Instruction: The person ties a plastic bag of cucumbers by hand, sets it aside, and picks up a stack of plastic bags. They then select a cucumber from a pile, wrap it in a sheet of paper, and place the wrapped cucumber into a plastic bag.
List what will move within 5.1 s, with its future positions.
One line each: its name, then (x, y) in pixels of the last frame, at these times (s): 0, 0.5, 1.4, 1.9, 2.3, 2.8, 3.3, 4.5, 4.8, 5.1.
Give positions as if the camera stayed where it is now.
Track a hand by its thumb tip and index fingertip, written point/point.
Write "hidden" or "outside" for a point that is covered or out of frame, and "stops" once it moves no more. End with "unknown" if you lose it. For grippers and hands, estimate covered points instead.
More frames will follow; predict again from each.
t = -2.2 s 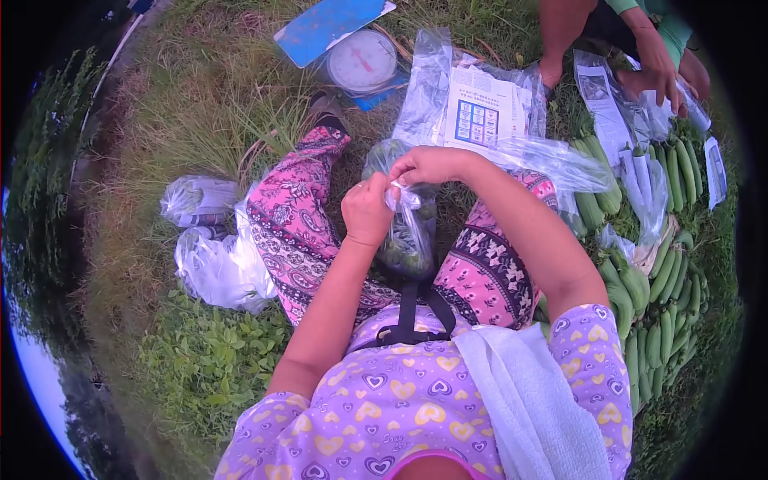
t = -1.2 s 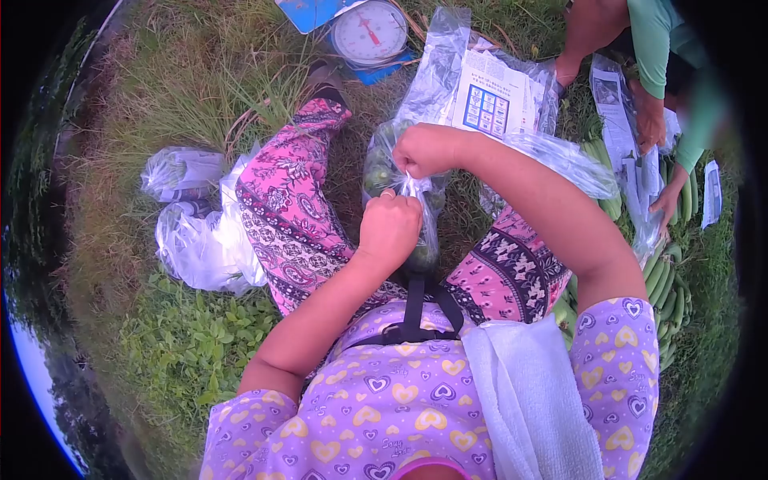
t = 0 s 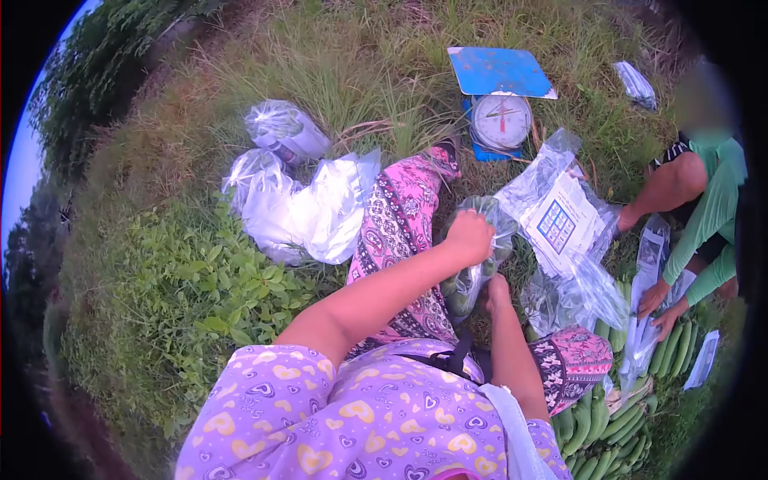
clear plastic bag of cucumbers: (475, 258) (480, 258) (364, 45) (324, 101) (321, 101) (317, 95) stops
stack of clear plastic bags: (596, 288) (596, 288) (596, 288) (596, 288) (596, 288) (596, 288) (591, 287) (610, 270) (615, 247) (555, 211)
left hand: (487, 252)/(482, 236) (486, 257)/(479, 252) outside/(343, 4) (301, 80)/(290, 86) (296, 78)/(281, 83) (350, 72)/(340, 58) (546, 230)/(558, 208) (617, 234)/(617, 229) (572, 168)/(563, 161) (533, 115)/(532, 121)
right hand: (490, 267)/(482, 271) (462, 296)/(450, 300) (456, 79)/(448, 81) (544, 211)/(539, 211) (536, 239)/(534, 238) (612, 294)/(615, 283) (626, 299)/(628, 293) (652, 323)/(650, 314) (678, 328)/(679, 309) (603, 272)/(625, 249)

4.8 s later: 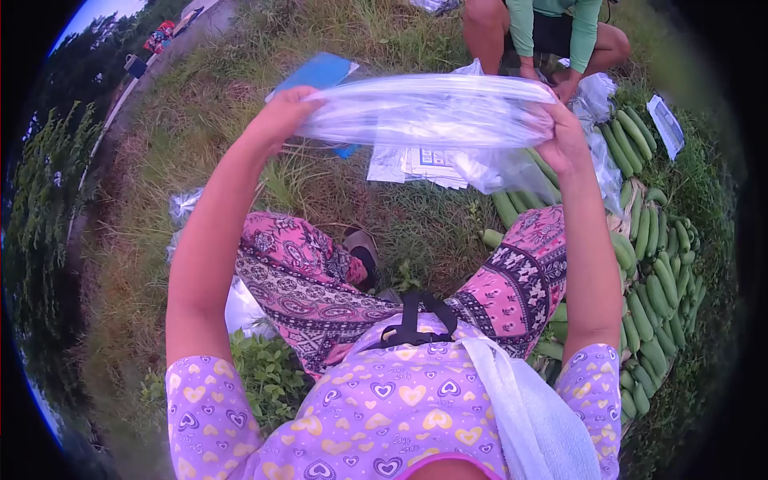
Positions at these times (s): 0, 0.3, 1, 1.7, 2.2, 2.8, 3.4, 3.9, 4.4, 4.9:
stack of clear plastic bags: (426, 110) (371, 135) (365, 152) (332, 148) (339, 184) (389, 204) (316, 170) (326, 162) (335, 165) (333, 174)
left hand: (328, 101)/(329, 103) (293, 98)/(294, 102) (330, 144)/(328, 128) (265, 139)/(271, 140) (276, 173)/(280, 169) (337, 216)/(344, 215) (266, 194)/(260, 185) (282, 183)/(285, 169) (295, 190)/(295, 183) (300, 198)/(295, 192)
right hand: (544, 96)/(529, 86) (440, 134)/(450, 104) (392, 127)/(392, 127) (388, 139)/(382, 147) (410, 184)/(408, 179) (449, 169)/(448, 168) (364, 152)/(360, 145) (372, 138)/(363, 126) (370, 143)/(370, 127) (355, 184)/(351, 177)

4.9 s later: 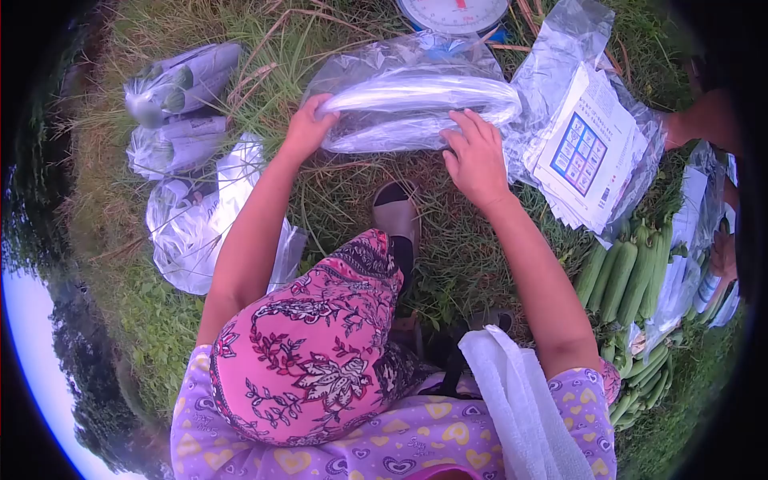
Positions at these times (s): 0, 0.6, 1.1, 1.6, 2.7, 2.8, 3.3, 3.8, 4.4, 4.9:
stack of clear plastic bags: (414, 106) (432, 101) stops
left hand: (336, 113)/(330, 94) (391, 228)/(399, 213) (389, 210)/(396, 197) (409, 192)/(416, 180) outside outside (452, 362)/(471, 335) (445, 321)/(461, 295) (451, 320)/(463, 293) (459, 321)/(473, 294)
right hand: (448, 156)/(447, 138) (399, 295)/(407, 298) (418, 324)/(415, 325) (443, 270)/(445, 265) (594, 459)/(598, 450) (587, 449)/(589, 439) (507, 362)/(500, 358) (505, 412)/(486, 401) (529, 449)/(534, 417) (549, 421)/(557, 409)

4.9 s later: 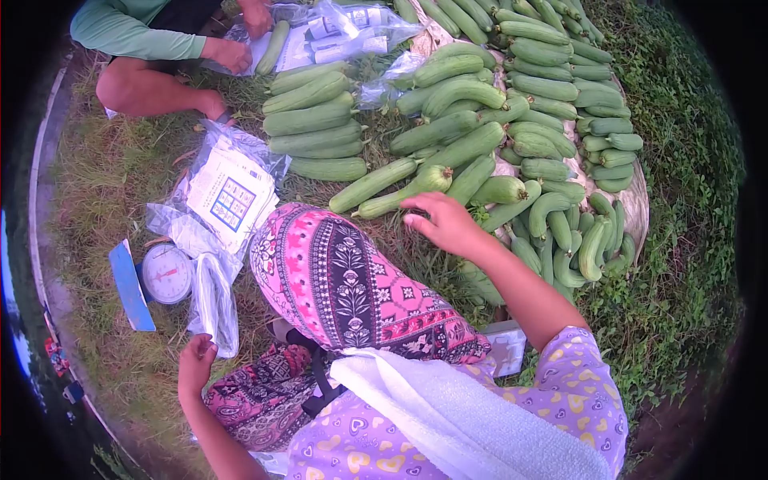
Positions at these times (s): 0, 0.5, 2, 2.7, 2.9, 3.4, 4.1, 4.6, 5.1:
long pale green cucumber: (406, 194) (399, 197) (363, 177) stops
large green cucumber: (468, 184) (468, 184) (468, 184) (468, 184) (455, 201) (454, 201) (418, 104) (404, 104) (371, 147)
left hand: (212, 348)/(208, 339) (220, 341)/(213, 330) (228, 342)/(219, 328) (228, 344)/(220, 331) (227, 344)/(219, 331) (229, 348)/(219, 336) (226, 353)/(216, 341) (226, 354)/(216, 341) (229, 347)/(221, 337)
right hand: (408, 220)/(406, 204) (434, 196)/(419, 177) (495, 135)/(496, 114) (469, 150)/(457, 132) (467, 186)/(455, 179) (477, 190)/(459, 179) (436, 116)/(429, 115) (414, 120)/(405, 129) (391, 186)/(381, 150)

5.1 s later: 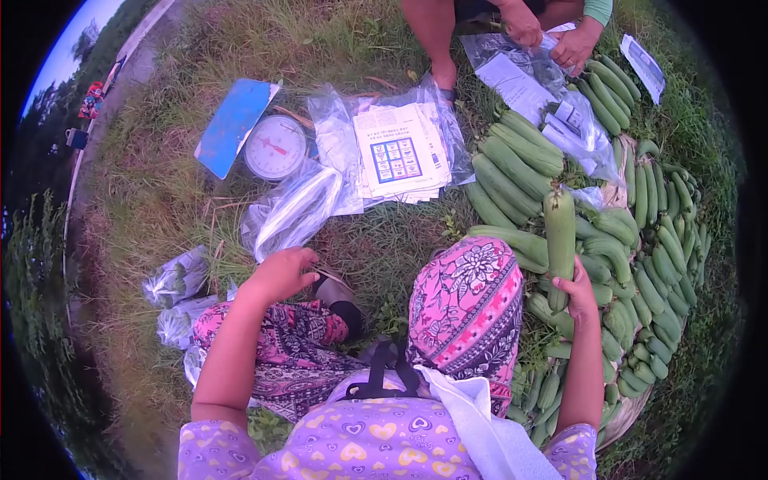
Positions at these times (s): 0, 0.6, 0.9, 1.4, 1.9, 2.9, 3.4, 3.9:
large green cucumber: (560, 246) (431, 157) (388, 155) (386, 163) (399, 162) (399, 162) (399, 165) (403, 156)
left hand: (315, 278)/(312, 261) (367, 225)/(371, 213) (382, 190)/(385, 176) (385, 197)/(383, 181) (382, 192)/(383, 187) (386, 187)/(385, 184) (386, 185)/(385, 185) (387, 163)/(384, 160)
right hand: (553, 284)/(559, 251) (462, 184)/(457, 153) (422, 157)/(406, 142) (414, 165)/(399, 149) (425, 132)/(427, 119) (421, 186)/(424, 185) (425, 174)/(420, 152) (424, 156)/(423, 147)

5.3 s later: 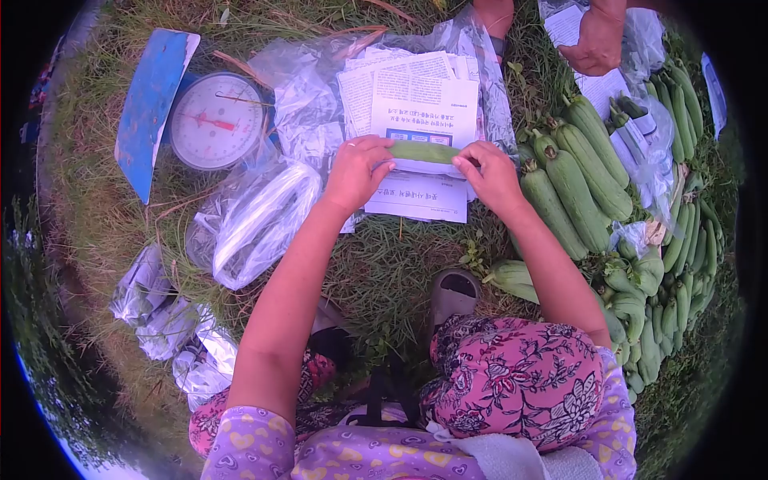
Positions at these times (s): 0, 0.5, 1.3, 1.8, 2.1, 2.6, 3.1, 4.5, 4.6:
large green cucumber: (420, 152) (410, 158) (452, 157) (542, 312) (526, 315) stops
printed newspaper sheet: (422, 132) (420, 137) (443, 159) stops
curved green cucumber: hidden hidden hidden hidden (620, 365) (620, 365) (620, 373) (611, 397) (601, 394)
left hand: (390, 167)/(388, 161) (385, 200)/(384, 197) (387, 211)/(397, 193) (378, 239)/(387, 224) (327, 279)/(337, 266) (240, 336)/(234, 318) (204, 377)/(202, 365) (213, 399)/(211, 380) (214, 401)/(212, 383)
right hand: (456, 165)/(465, 164) (442, 178)/(439, 139) (491, 192)/(499, 152) (546, 350)/(573, 327) (525, 344)/(546, 328) (539, 331)/(549, 319) (615, 369)/(629, 360) (625, 427)/(629, 412) (617, 421)/(618, 407)

